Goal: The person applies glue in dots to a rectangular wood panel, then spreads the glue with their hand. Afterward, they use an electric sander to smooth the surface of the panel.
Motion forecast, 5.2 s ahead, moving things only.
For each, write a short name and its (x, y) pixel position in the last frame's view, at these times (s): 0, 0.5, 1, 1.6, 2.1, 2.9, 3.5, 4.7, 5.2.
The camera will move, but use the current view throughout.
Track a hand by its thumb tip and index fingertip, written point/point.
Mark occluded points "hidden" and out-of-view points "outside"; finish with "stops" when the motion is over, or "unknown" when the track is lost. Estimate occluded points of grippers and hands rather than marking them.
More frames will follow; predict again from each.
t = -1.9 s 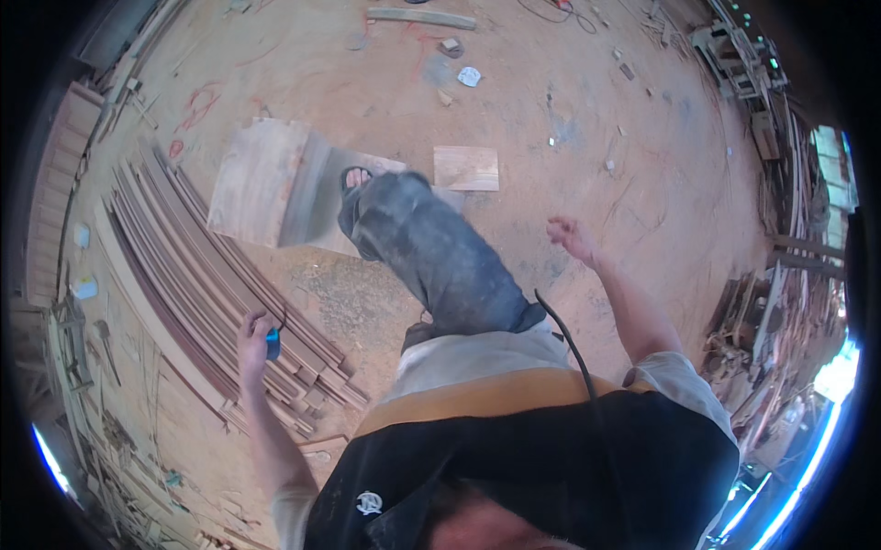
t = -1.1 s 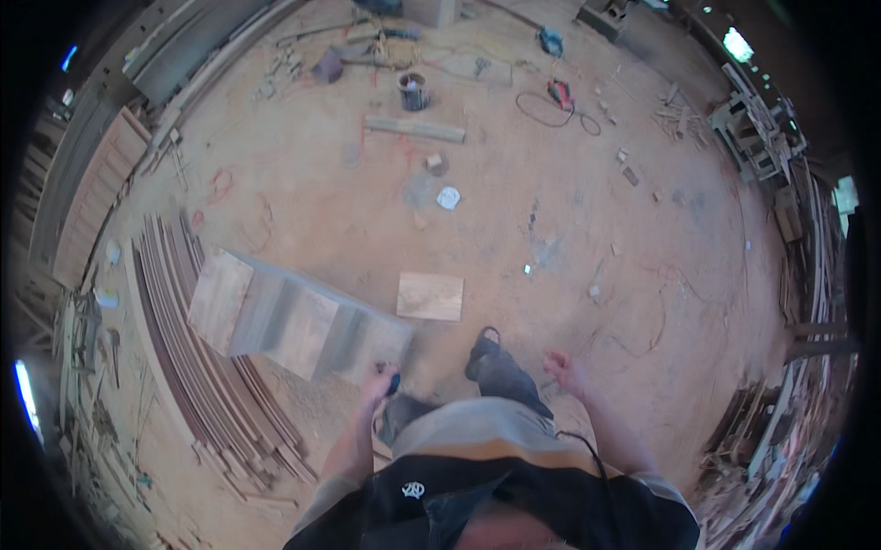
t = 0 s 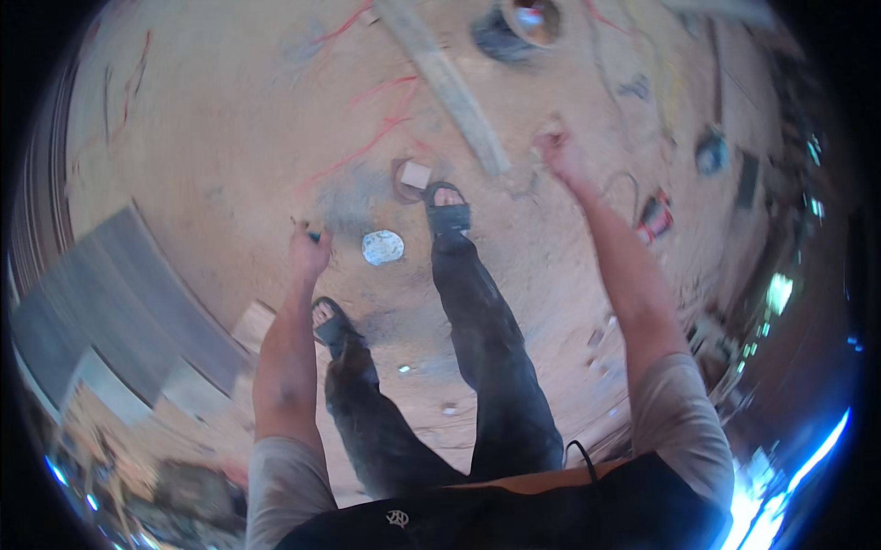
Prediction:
blue and black tape measure: (314, 236) (382, 211) stops
black bucket of sawdust: (518, 25) (517, 27) (294, 342) (242, 443) (204, 412) (212, 407) (197, 414) (193, 405) (202, 403)
white glue bottle with red nozzle: (529, 16) (518, 13) (253, 378) (220, 464) (179, 425) (190, 410) (175, 420) (170, 406) (179, 403)
left hand: (329, 232)/(304, 222) (391, 308)/(380, 305) (356, 315)/(358, 307) (297, 393)/(299, 385) (233, 406)/(232, 403) (186, 396)/(156, 383) (235, 424)/(235, 414) (126, 370)/(126, 368) (143, 358)/(115, 347)
right hand: (536, 136)/(551, 116) (526, 52)/(537, 40) (387, 327)/(371, 305) (309, 437)/(294, 423) (270, 418)/(256, 403) (272, 426)/(266, 414) (261, 430)/(250, 418) (251, 425)/(246, 413) (258, 426)/(255, 413)

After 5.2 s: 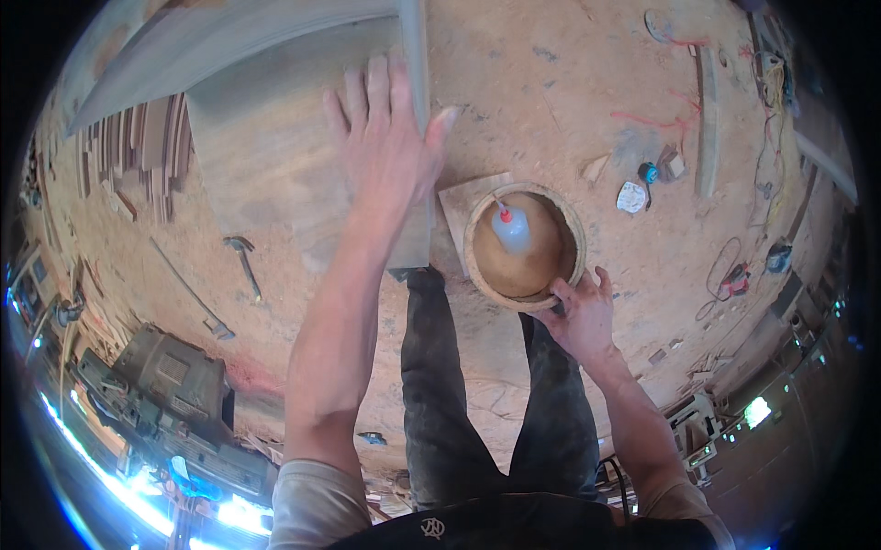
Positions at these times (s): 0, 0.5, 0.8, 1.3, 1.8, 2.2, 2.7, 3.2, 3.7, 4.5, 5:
black bucket of sawdust: (524, 246) (531, 236) (529, 242) (515, 252) (534, 235) (530, 253) (492, 274) (491, 277) (466, 287) (463, 281) (456, 289)
white glue bottle with red nozzle: (511, 227) (516, 216) (516, 222) (502, 232) (517, 217) (522, 235) (492, 255) (486, 257) (451, 272) (452, 261) (450, 268)
left hand: (445, 125)/(395, 73) (438, 97)/(388, 47) (463, 199)/(450, 160) (523, 278)/(523, 275) (469, 260)/(472, 252) (242, 215)/(241, 216) (224, 132)/(222, 129) (219, 113)/(226, 124) (466, 334)/(468, 327) (248, 238)/(250, 231) (250, 197)/(250, 190)
right hand: (532, 311)/(555, 291) (543, 303)/(560, 284) (545, 309)/(558, 287) (539, 317)/(544, 294) (542, 301)/(562, 282) (545, 320)/(562, 296) (507, 339)/(526, 323) (504, 342)/(520, 328) (482, 353)/(494, 335) (478, 343)/(494, 326) (466, 357)/(486, 341)

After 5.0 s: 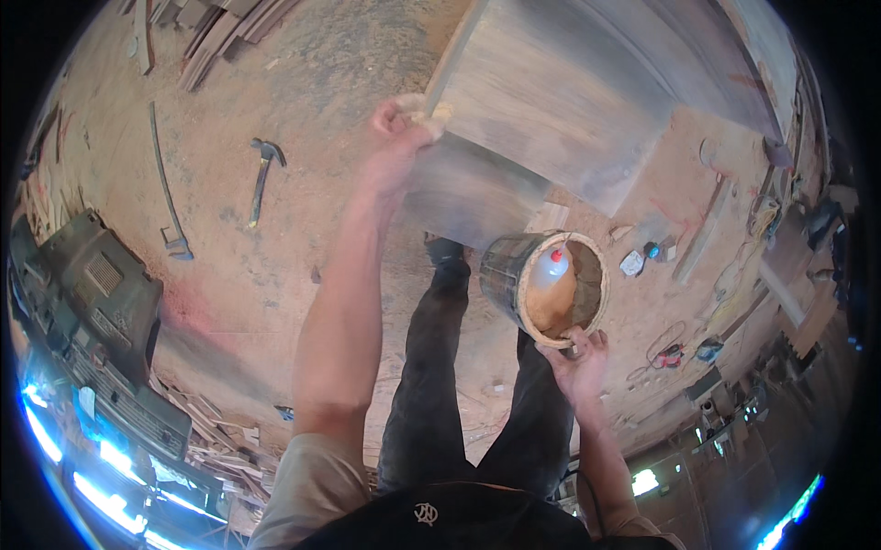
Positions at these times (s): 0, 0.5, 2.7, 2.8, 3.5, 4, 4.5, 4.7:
black bucket of sawdust: (549, 286) (527, 294) (580, 298) (579, 299) (584, 308) (587, 292) (583, 282) (581, 283)
white glue bottle with red nozzle: (551, 267) (522, 273) (577, 281) (578, 280) (583, 292) (585, 272) (605, 269) (601, 265)
left hand: (448, 108)/(429, 99) (448, 118)/(433, 110) (451, 64)/(409, 46) (443, 58)/(400, 41) (607, 195)/(616, 156) (583, 295)/(582, 270) (596, 288)/(587, 257) (597, 288)/(585, 263)
right hand: (540, 347)/(564, 336) (524, 355)/(547, 341) (574, 357)/(594, 345) (573, 357)/(594, 345) (571, 363)/(591, 352) (567, 347)/(587, 335) (565, 339)/(581, 325) (567, 339)/(585, 323)

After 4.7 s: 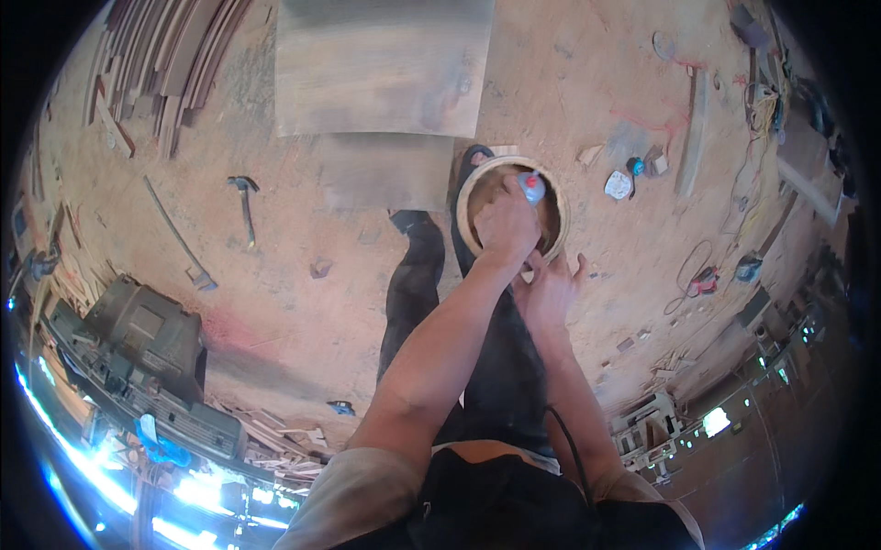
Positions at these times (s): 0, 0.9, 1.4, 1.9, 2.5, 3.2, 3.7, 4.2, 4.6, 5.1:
black bucket of sawdust: (511, 213) (490, 212) (509, 216) (514, 217) (523, 215) (536, 214) (537, 211) (541, 211) (544, 208) (533, 210)
white glue bottle with red nozzle: (529, 188) (470, 205) (423, 198) (428, 202) (435, 109) (434, 96) (443, 90) (441, 62) (440, 93) (314, 206)
left hand: (530, 214)/(511, 191) (480, 221)/(464, 175) (437, 209)/(416, 182) (443, 215)/(424, 189) (457, 119)/(427, 95) (455, 104)/(417, 87) (466, 99)/(432, 75) (462, 72)/(422, 60) (453, 111)/(421, 74) (330, 209)/(303, 190)
right hand: (513, 273)/(527, 253) (493, 278)/(506, 257) (506, 271)/(524, 253) (512, 274)/(529, 254) (521, 269)/(538, 254) (531, 268)/(548, 252) (533, 266)/(550, 254) (535, 265)/(553, 252) (543, 263)/(562, 249) (541, 269)/(556, 254)

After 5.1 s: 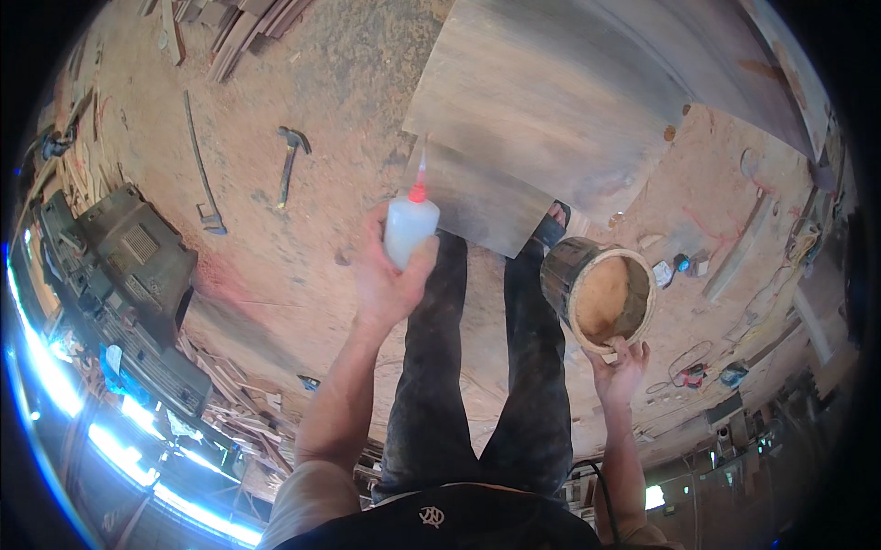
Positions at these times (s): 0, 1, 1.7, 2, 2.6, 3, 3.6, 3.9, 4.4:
black bucket of sawdust: (602, 293) (579, 297) (576, 294) (575, 294) (576, 293) (580, 293) (582, 299) (578, 305) (572, 308)
white glue bottle with red nozzle: (410, 228) (391, 193) (394, 96) (392, 92) (407, 58) (412, 38) (362, 103) (354, 204) (334, 243)
left hand: (431, 240)/(400, 202) (410, 205)/(386, 172) (413, 115)/(378, 78) (407, 112)/(376, 80) (421, 78)/(390, 43) (425, 58)/(388, 29) (382, 126)/(355, 79) (373, 226)/(343, 178) (359, 254)/(336, 218)
right hand: (588, 350)/(607, 342) (564, 353)/(585, 344) (559, 353)/(580, 344) (558, 353)/(579, 344) (559, 353)/(579, 345) (561, 351)/(582, 346) (564, 355)/(585, 348) (558, 360)/(580, 355) (548, 359)/(569, 357)

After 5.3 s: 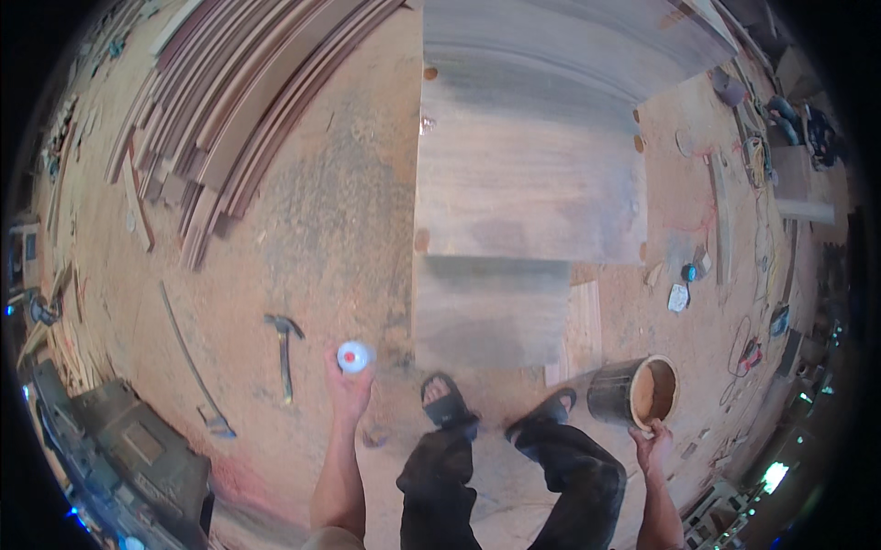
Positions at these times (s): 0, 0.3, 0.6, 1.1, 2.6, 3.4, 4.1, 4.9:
black bucket of sawdust: (636, 393) (637, 368) (643, 314) (622, 310) (610, 320) (611, 318) (602, 318) (612, 317)
white glue bottle with red nozzle: (354, 357) (347, 331) (343, 279) (350, 281) stops
left hand: (369, 363)/(343, 344) (361, 335)/(339, 322) (355, 281)/(332, 269) (418, 350)/(414, 344) (412, 254)/(409, 254) (421, 242)/(414, 239) (539, 367)/(542, 355) (617, 330)/(623, 320)
right hand: (631, 433)/(646, 429) (635, 407)/(649, 405) (645, 355)/(658, 349) (633, 348)/(646, 335) (616, 363)/(635, 352) stops

